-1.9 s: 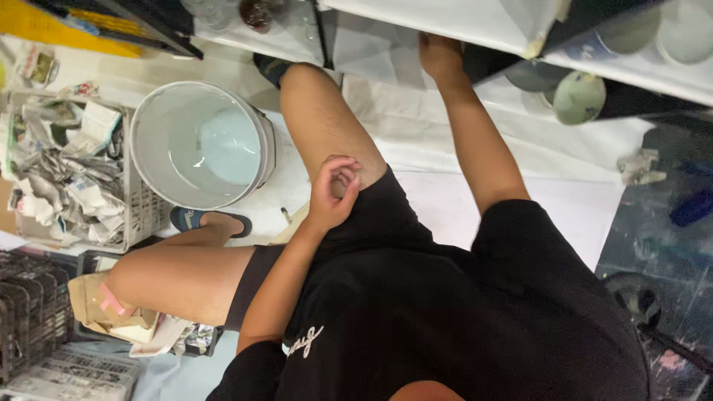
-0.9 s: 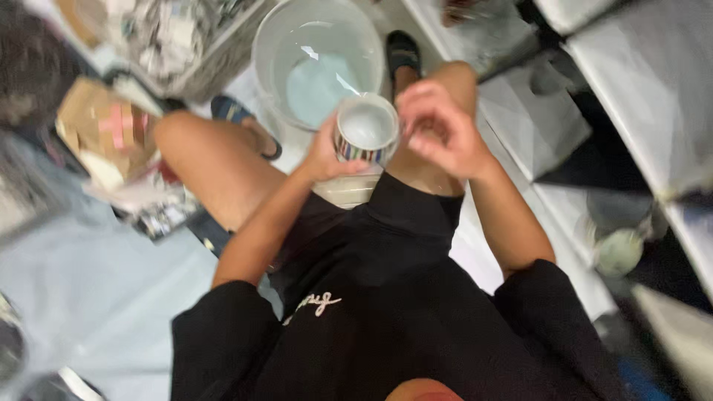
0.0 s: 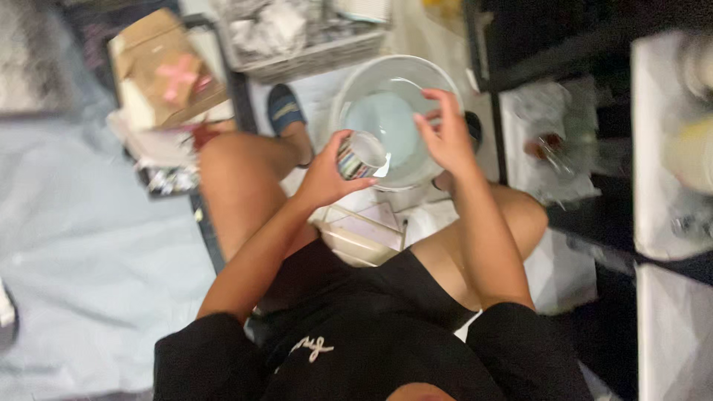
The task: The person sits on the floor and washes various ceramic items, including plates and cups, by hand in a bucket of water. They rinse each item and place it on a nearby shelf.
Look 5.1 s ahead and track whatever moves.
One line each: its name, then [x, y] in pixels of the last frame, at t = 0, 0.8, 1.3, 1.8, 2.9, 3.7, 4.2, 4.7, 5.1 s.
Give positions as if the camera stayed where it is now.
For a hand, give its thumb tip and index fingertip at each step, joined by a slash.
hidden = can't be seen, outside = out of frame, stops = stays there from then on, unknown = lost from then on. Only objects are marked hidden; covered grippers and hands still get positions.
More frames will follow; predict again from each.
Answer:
small striped ceramic cup: [361, 156] [394, 148] [370, 135] [403, 132] [398, 140] [377, 154] [381, 162] [381, 152] [386, 148]
left hand: [373, 184]/[351, 132] [405, 142]/[382, 143] [379, 154]/[361, 120] unknown
right hand: [419, 121]/[427, 95] [457, 133]/[468, 108] [428, 139]/[434, 111] [422, 134]/[411, 123] [388, 175]/[386, 143] [414, 160]/[413, 139] [414, 156]/[413, 135] stops

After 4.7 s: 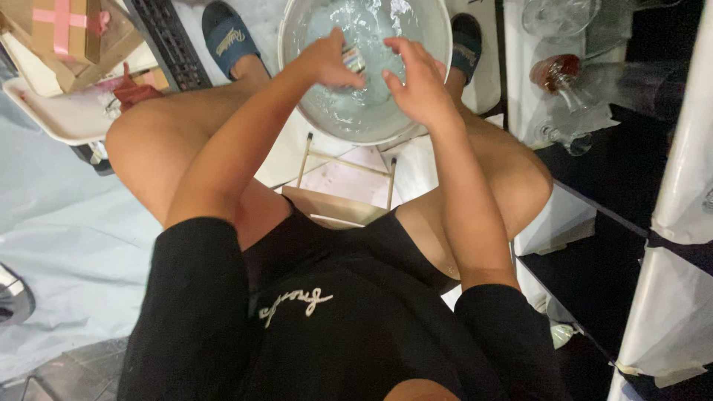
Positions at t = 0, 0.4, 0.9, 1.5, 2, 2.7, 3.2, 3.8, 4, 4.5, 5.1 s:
small striped ceramic cup: [351, 60] [359, 50] [356, 49] [365, 51] [370, 52] [366, 56] [351, 59] [356, 48] [363, 57] [326, 49] [364, 38]
left hand: [360, 85]/[339, 44] [376, 64]/[337, 42] [357, 75]/[345, 21] [362, 80]/[359, 18] [367, 87]/[363, 36] [356, 90]/[363, 36] [346, 93]/[352, 31] [350, 91]/[363, 46] [362, 66]/[363, 58] [352, 57]/[347, 48] [369, 71]/[359, 16]
right hand: [387, 72]/[389, 41] [389, 69]/[384, 36] [394, 66]/[381, 34] [383, 66]/[353, 47] [382, 95]/[366, 86] [385, 89]/[361, 84] [392, 82]/[373, 66] [386, 84]/[373, 61] [385, 83]/[372, 63] [379, 77]/[365, 53] [390, 76]/[390, 23]

